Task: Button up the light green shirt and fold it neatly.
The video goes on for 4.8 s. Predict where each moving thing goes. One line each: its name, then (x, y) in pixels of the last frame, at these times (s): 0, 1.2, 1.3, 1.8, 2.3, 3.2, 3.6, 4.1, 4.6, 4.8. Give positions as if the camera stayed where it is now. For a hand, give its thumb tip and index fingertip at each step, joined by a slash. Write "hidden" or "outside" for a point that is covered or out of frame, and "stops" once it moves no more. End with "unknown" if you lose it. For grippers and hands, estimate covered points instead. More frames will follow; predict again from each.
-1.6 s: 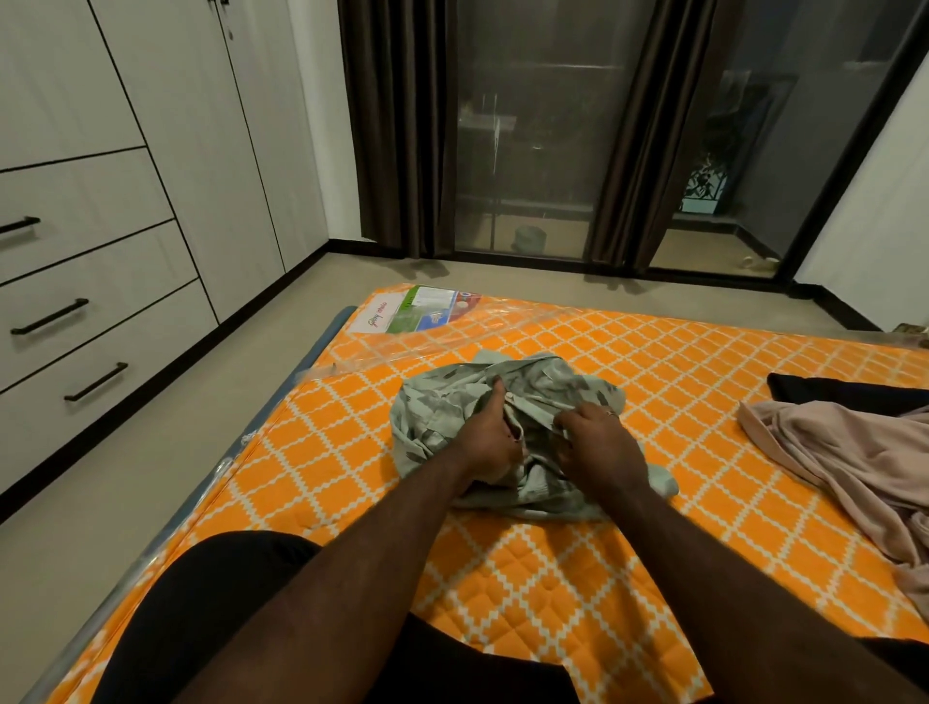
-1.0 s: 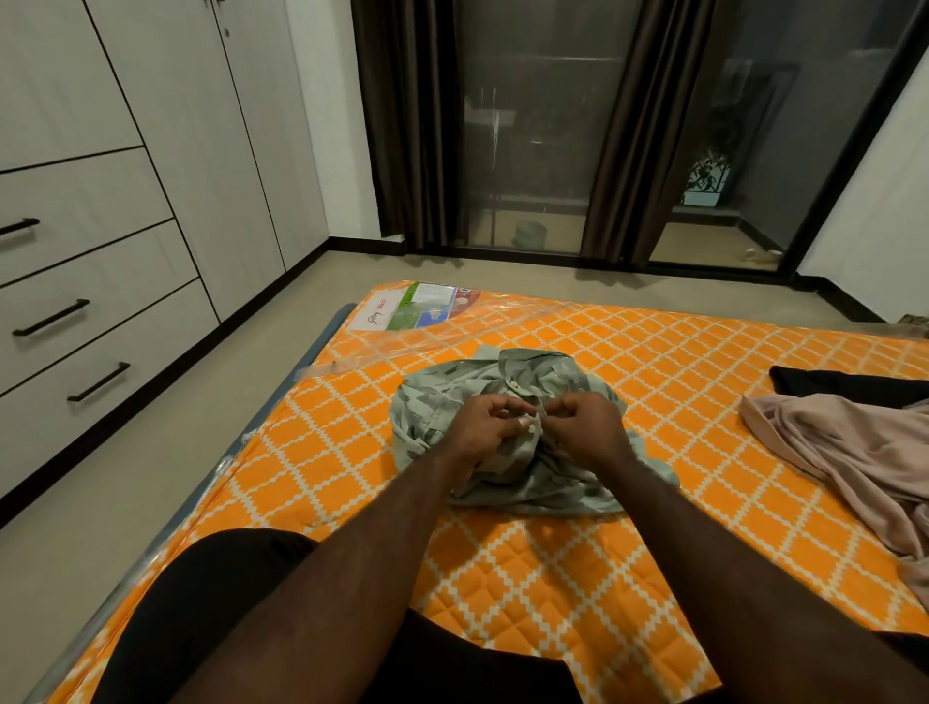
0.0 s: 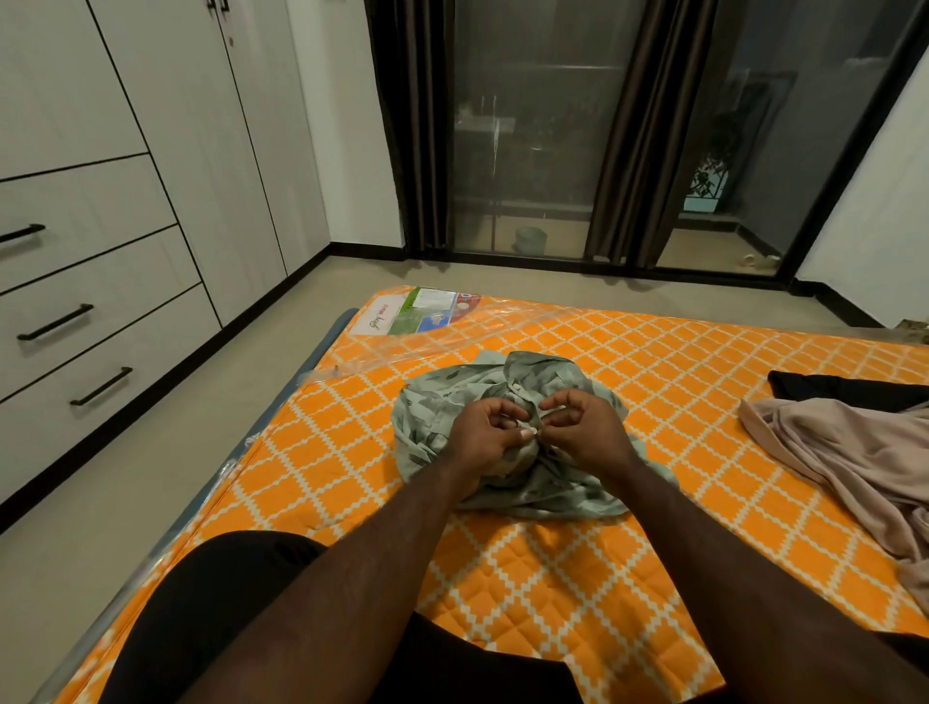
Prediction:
left hand: (530, 437)/(525, 421) (526, 425)/(530, 430) (530, 424)/(531, 429) (519, 422)/(525, 400) (515, 410)/(517, 378) (497, 442)/(499, 428) (546, 426)/(545, 422) (538, 448)/(537, 403) (522, 426)/(534, 402) (502, 413)/(506, 358)
right hand: (540, 436)/(543, 413) (542, 425)/(552, 416) (547, 426)/(548, 419) (540, 431)/(540, 416) (558, 410)/(566, 406) (572, 453)/(580, 452) (580, 437)/(582, 442) (573, 460)/(587, 458) (536, 438)/(547, 430) (544, 410)/(548, 418)

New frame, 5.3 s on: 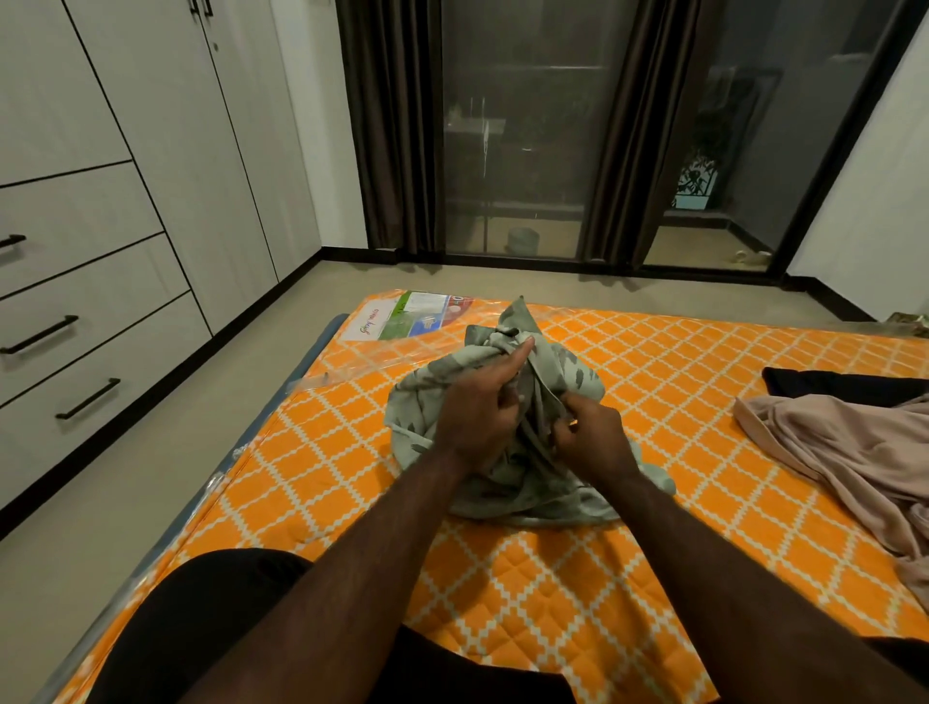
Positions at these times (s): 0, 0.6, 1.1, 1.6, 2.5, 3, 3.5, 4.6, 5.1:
light green patterned shirt: (528, 428) (517, 428) (519, 435) (518, 438) (521, 444) stops
left hand: (514, 394)/(526, 334) (484, 401)/(493, 333) (492, 424)/(498, 346) (511, 423)/(494, 418) (521, 421)/(514, 414) (517, 423)/(506, 408) (519, 427)/(513, 396) (518, 416)/(517, 410) (527, 430)/(524, 418)
right hand: (560, 420)/(554, 420) (529, 386)/(554, 410) (536, 416)/(539, 423) (535, 410)/(538, 423) (538, 422)/(547, 437) (523, 425)/(528, 431) (524, 424)/(525, 427) (525, 417)/(526, 416) (532, 418)/(531, 437)

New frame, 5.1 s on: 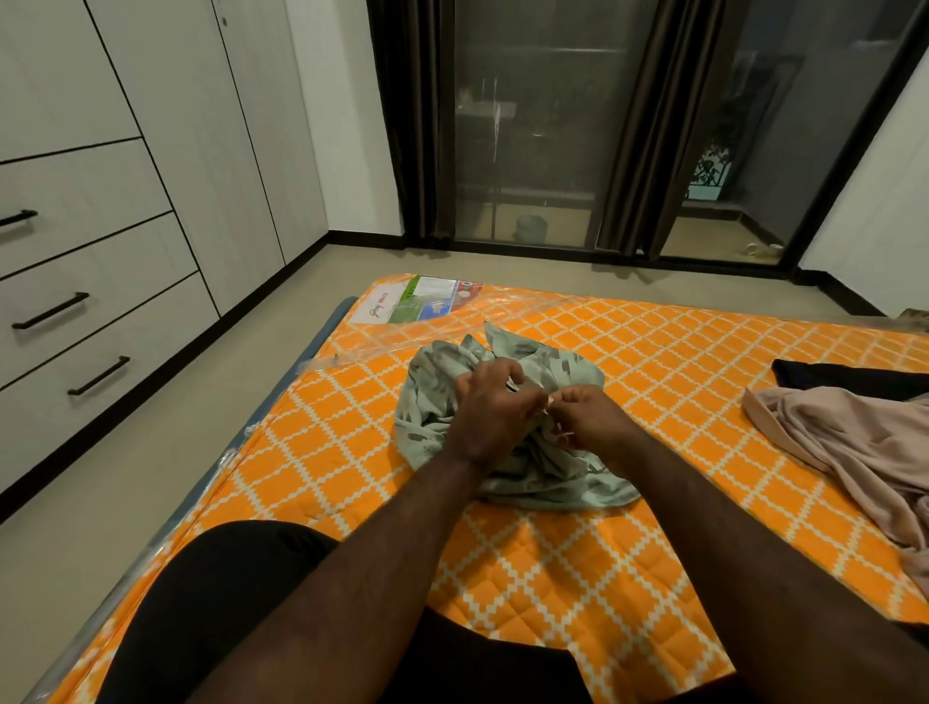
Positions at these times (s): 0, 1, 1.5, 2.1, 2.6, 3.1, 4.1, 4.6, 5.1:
left hand: (539, 414)/(536, 402) (507, 430)/(503, 389) (501, 444)/(496, 439) (529, 385)/(518, 390) (535, 402)/(536, 391) (534, 404)/(535, 389) (521, 422)/(549, 374) (533, 422)/(558, 371) (525, 416)/(527, 408)
right hand: (544, 402)/(543, 421) (574, 426)/(562, 424) (561, 425)/(562, 427) (559, 376)/(559, 382) (549, 404)/(554, 388) (549, 406)/(563, 397) (540, 424)/(552, 396) (550, 430)/(550, 399) (542, 423)/(551, 402)

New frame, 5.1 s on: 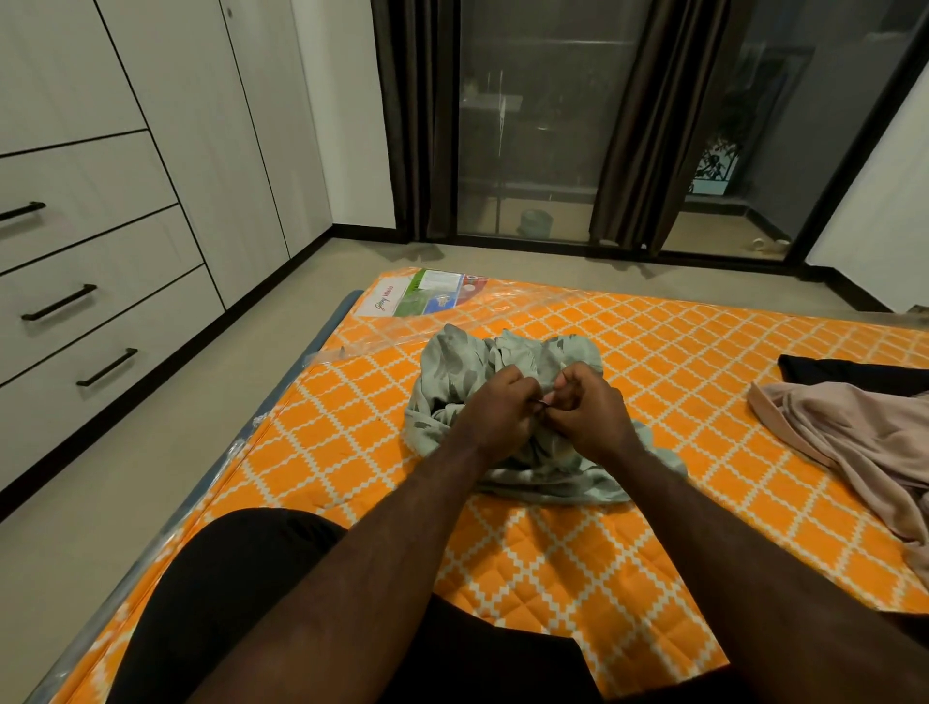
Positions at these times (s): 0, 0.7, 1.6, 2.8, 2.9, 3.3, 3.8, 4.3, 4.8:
left hand: (531, 408)/(533, 401) (529, 409)/(534, 397) (540, 396)/(542, 389) (519, 399)/(514, 388) (533, 399)/(526, 398) (521, 394)/(517, 400) (528, 339)/(519, 359) (527, 327)/(515, 333) (533, 356)/(531, 314)
right hand: (547, 415)/(557, 395) (547, 405)/(561, 397) (550, 389)/(537, 390) (554, 378)/(554, 393) (552, 378)/(551, 397) (573, 404)/(554, 397) (560, 359)/(564, 366) (560, 337)/(566, 341) (552, 348)/(563, 320)

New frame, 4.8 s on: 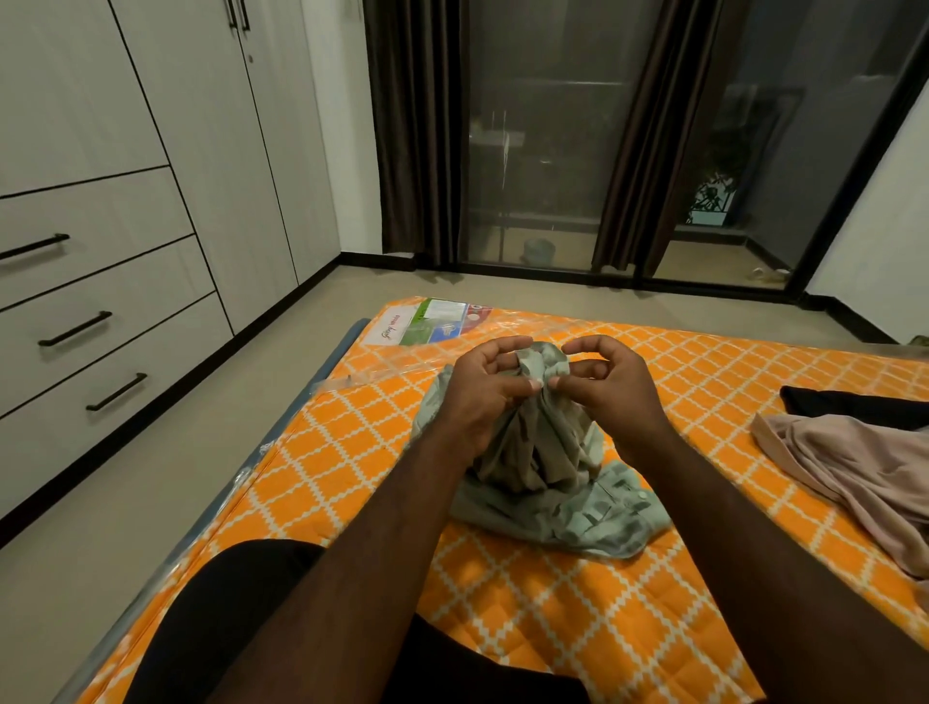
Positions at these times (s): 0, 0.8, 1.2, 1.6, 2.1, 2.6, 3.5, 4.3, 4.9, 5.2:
light green patterned shirt: (537, 449) (534, 456) (533, 455) (533, 458) (535, 462) (534, 461) (538, 462) (529, 460) stops
left hand: (536, 389)/(534, 348) (540, 397)/(532, 372) (539, 397)/(531, 379) (540, 400)/(528, 383) (548, 411)/(535, 387) (549, 405)/(545, 378) (544, 413)/(540, 406) (528, 400)/(519, 381) (549, 383)/(527, 388) (524, 392)/(514, 379)
right hand: (555, 382)/(565, 354) (554, 393)/(552, 377) (552, 397)/(549, 375) (548, 398)/(546, 380) (552, 405)/(565, 388) (554, 396)/(569, 378) (545, 409)/(566, 393) (554, 410)/(551, 389) (546, 421)/(551, 404) (551, 408)/(548, 381)

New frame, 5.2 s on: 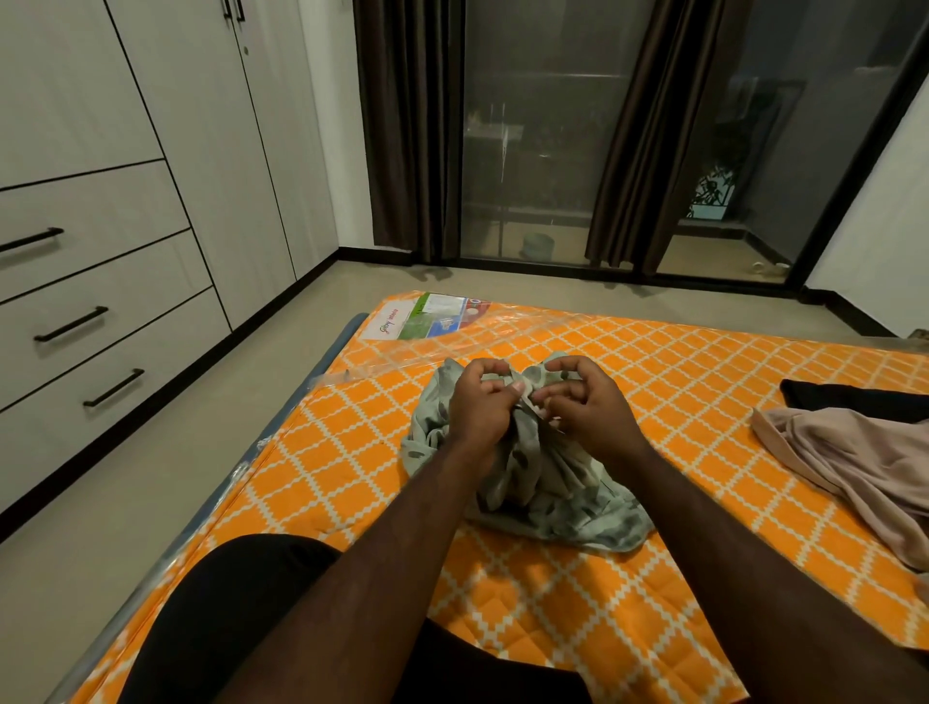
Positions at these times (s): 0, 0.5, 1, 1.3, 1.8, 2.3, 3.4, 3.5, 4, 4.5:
left hand: (523, 385)/(513, 373) (522, 384)/(490, 338) (510, 382)/(479, 347) (532, 397)/(482, 361) (501, 382)/(497, 352) (504, 375)/(504, 347) (539, 408)/(532, 401) (538, 399)/(530, 397) (507, 372)/(510, 371) (539, 432)/(548, 422)
right hand: (550, 401)/(547, 374) (560, 425)/(574, 434) (550, 391)/(550, 375) (560, 419)/(535, 398) (523, 423)/(518, 425) (522, 415)/(521, 432) (549, 367)/(543, 389) (551, 366)/(542, 388) (550, 396)/(537, 380) (560, 408)/(550, 373)

